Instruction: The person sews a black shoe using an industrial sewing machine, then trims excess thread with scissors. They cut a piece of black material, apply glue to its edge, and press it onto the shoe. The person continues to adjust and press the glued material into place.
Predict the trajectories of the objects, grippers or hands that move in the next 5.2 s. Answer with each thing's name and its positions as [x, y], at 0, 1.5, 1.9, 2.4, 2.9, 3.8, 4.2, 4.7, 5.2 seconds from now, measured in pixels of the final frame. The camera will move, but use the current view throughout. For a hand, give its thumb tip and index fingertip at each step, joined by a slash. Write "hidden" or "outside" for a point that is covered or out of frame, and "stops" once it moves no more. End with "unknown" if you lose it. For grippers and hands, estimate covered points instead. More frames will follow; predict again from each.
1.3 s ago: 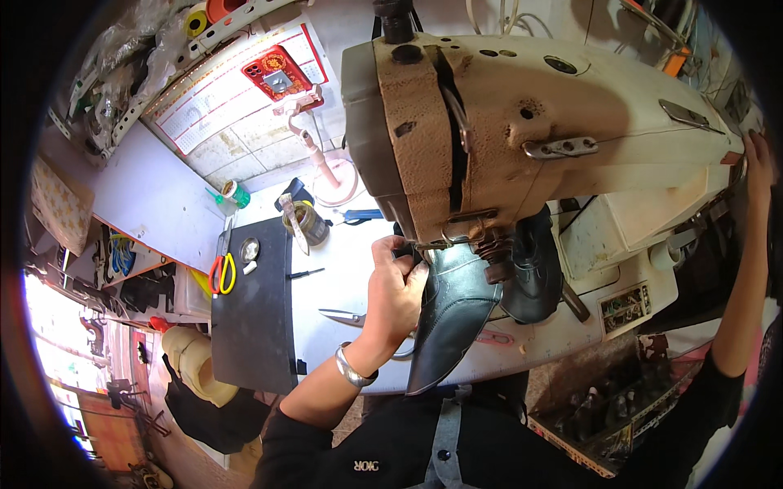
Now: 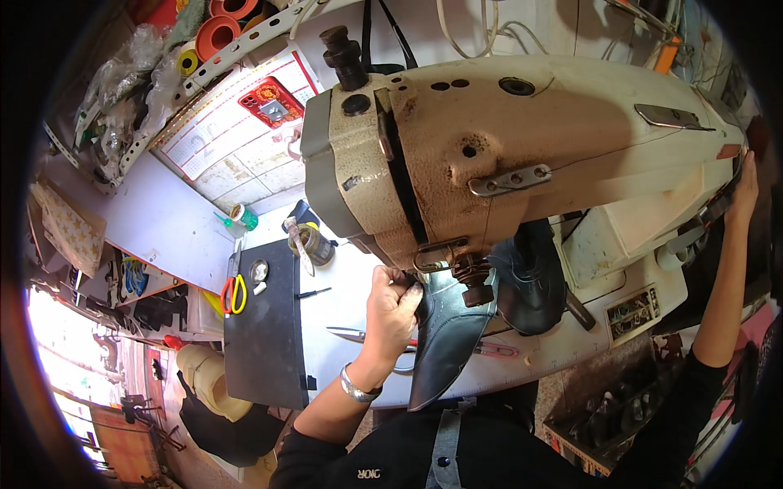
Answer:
left hand: [418, 284]/[407, 277] [417, 286]/[404, 277] [418, 286]/[406, 276] [418, 281]/[408, 272] [415, 274]/[407, 266] [415, 267]/[422, 251] [413, 263]/[421, 249] [406, 267]/[406, 236] [412, 265]/[411, 235]
right hand: [750, 153]/[747, 147] [479, 314]/[476, 285] [474, 298]/[471, 278] [472, 288]/[470, 269] [469, 296]/[468, 277] [462, 310]/[465, 286] [464, 304]/[466, 282] [540, 293]/[544, 268] unknown

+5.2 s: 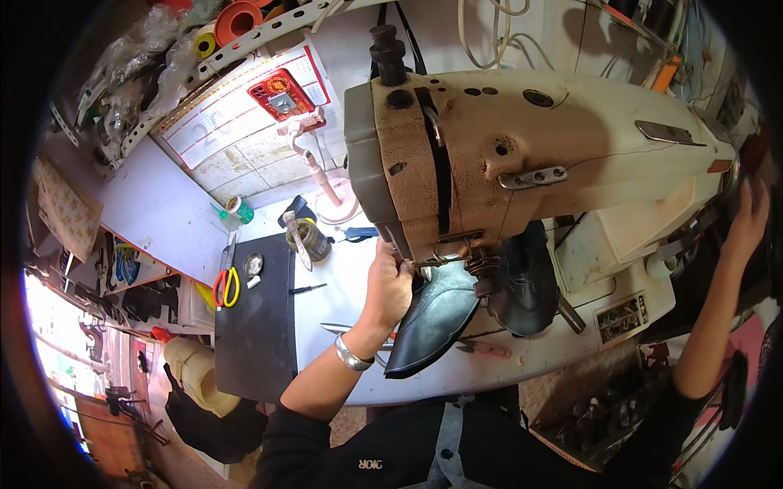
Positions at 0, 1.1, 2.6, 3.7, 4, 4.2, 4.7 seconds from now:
black leather shoe upper: [436, 315] [444, 315] [452, 323] [441, 322] [443, 329] stops
small thread snips: [486, 350] [486, 350] [489, 339] [495, 296] [463, 304] [455, 302] [448, 299]
sewing machine handwheel: [736, 176] [730, 161] [731, 176] stops
left hand: [411, 263]/[411, 234] [421, 277]/[413, 264] [413, 327]/[410, 309] [395, 293]/[378, 276] [425, 304]/[417, 292] [424, 299]/[419, 294] [424, 298]/[418, 294]
right hand: [748, 179]/[761, 172] [734, 157]/[728, 154] [489, 344]/[496, 321] [489, 301]/[501, 284] [464, 313]/[474, 294] [456, 310]/[463, 292] [454, 307]/[454, 294]

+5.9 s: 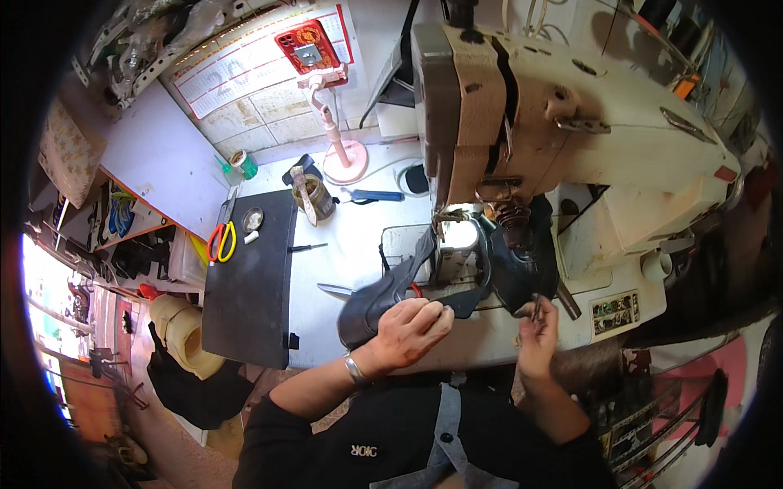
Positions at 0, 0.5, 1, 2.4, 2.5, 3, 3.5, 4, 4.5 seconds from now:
black leather shoe upper: [398, 293] [392, 281] [391, 280] [426, 296] [427, 296] [412, 262] [406, 285] [400, 285] [396, 302]
small thread snips: [536, 308] [473, 302] [456, 290] [499, 240] [505, 244] [526, 263] [444, 301] [383, 337] [425, 303]
left hand: [440, 321]/[454, 311] [432, 313]/[442, 309] [434, 312]/[444, 306] [434, 269]/[436, 258] [438, 260]/[438, 256] [407, 200]/[409, 198] [372, 264]/[387, 257] [369, 285]/[387, 279] [349, 284]/[374, 278]
right hand: [520, 318]/[535, 294] [474, 312]/[483, 295] [459, 296]/[468, 289] [496, 251]/[501, 236] [499, 248]/[504, 236] [506, 257]/[509, 251] [434, 307]/[432, 283] [383, 344]/[368, 328] [421, 311]/[430, 302]

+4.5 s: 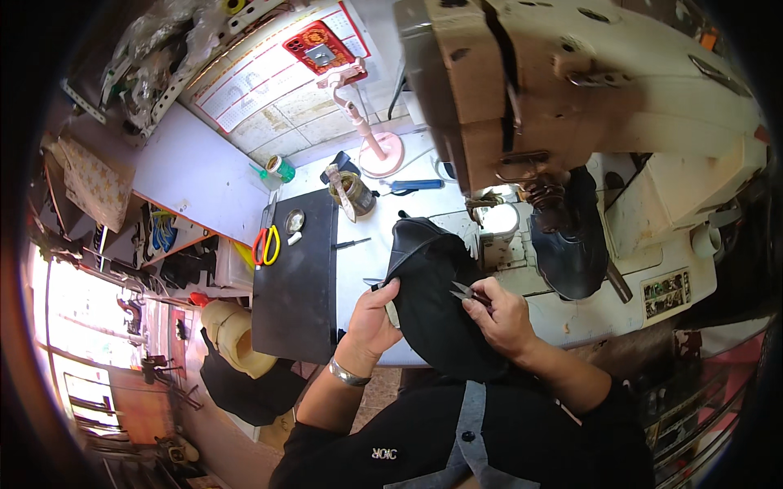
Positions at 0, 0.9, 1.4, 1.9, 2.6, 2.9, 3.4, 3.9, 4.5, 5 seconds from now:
black leather shoe upper: [438, 293] [440, 296] [435, 301] [434, 307] [440, 306] [437, 301] [426, 303] [387, 311] [351, 349] [362, 385]
small thread snips: [469, 293] [458, 290] [437, 312] [455, 320] [461, 316] [467, 304] [457, 318] [525, 287] hidden hidden
left hand: [390, 279]/[416, 270] [411, 293]/[412, 266] [410, 285]/[413, 281] [404, 301]/[414, 291] [413, 319]/[421, 298] [407, 323]/[417, 295] [389, 326]/[400, 303] [341, 322]/[347, 305] [338, 371]/[331, 343] [353, 391]/[359, 373]
right hand: [465, 301]/[474, 291] [444, 306]/[453, 279] [429, 321]/[442, 302] [454, 328]/[466, 313] [460, 323]/[472, 315] [465, 315]/[480, 299] [455, 326]/[469, 313] [525, 293]/[536, 277] [354, 311]/[329, 300] [346, 371]/[346, 368]

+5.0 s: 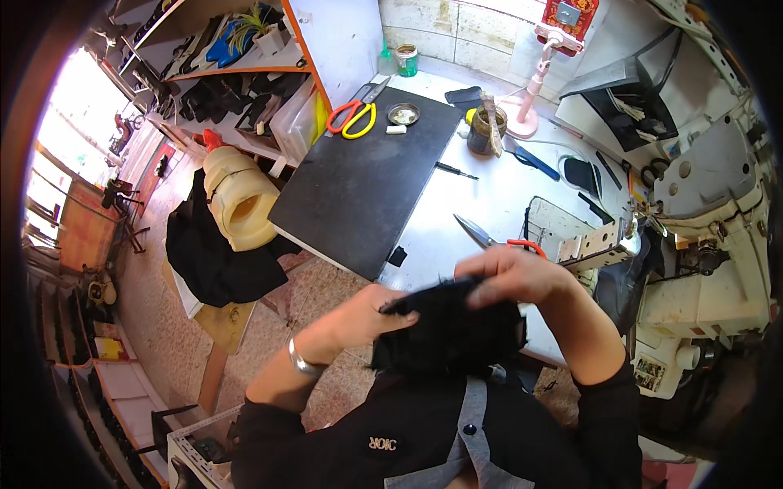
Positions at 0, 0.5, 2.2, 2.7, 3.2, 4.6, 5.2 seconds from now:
black leather shoe upper: [448, 325] [427, 240] [397, 204] [399, 206] [398, 211] [405, 238] [442, 230]
large shears with red and olive handles: [492, 244] [492, 244] [492, 244] [498, 262] [514, 283] [409, 189] [484, 326]
left hand: [413, 326]/[425, 308] [354, 207]/[383, 193] [376, 203]/[375, 199] [370, 205]/[384, 200] [375, 195]/[387, 191] [379, 210]/[392, 202] [406, 218]/[416, 206]
right hand: [468, 304]/[459, 300] [463, 201]/[448, 188] unknown

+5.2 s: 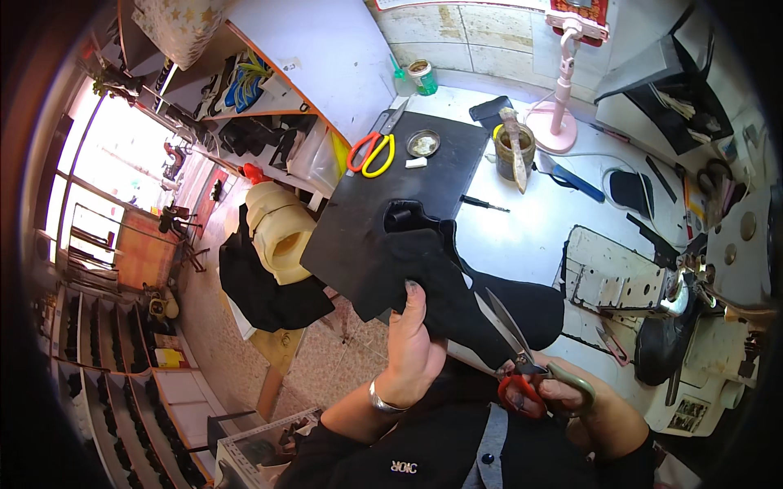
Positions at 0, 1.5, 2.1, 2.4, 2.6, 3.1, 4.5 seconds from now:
black leather shoe upper: [453, 291] [432, 285] [413, 289] [414, 288] [416, 287] [419, 288] [411, 286]
large shears with red and olive handles: [524, 361] [492, 354] [490, 349] [489, 355] [487, 355] [488, 354] [476, 349]
left hand: [411, 283]/[425, 264] [400, 289]/[404, 263] [365, 275]/[386, 252] [369, 277]/[398, 255] [369, 278]/[391, 253] [375, 283]/[389, 255] [362, 275]/[373, 251]
right hand: [541, 386]/[499, 367] [516, 357]/[465, 370] [517, 343]/[453, 372] [515, 349]/[450, 377] [513, 351]/[450, 374] [510, 360]/[457, 375] [505, 338]/[446, 374]

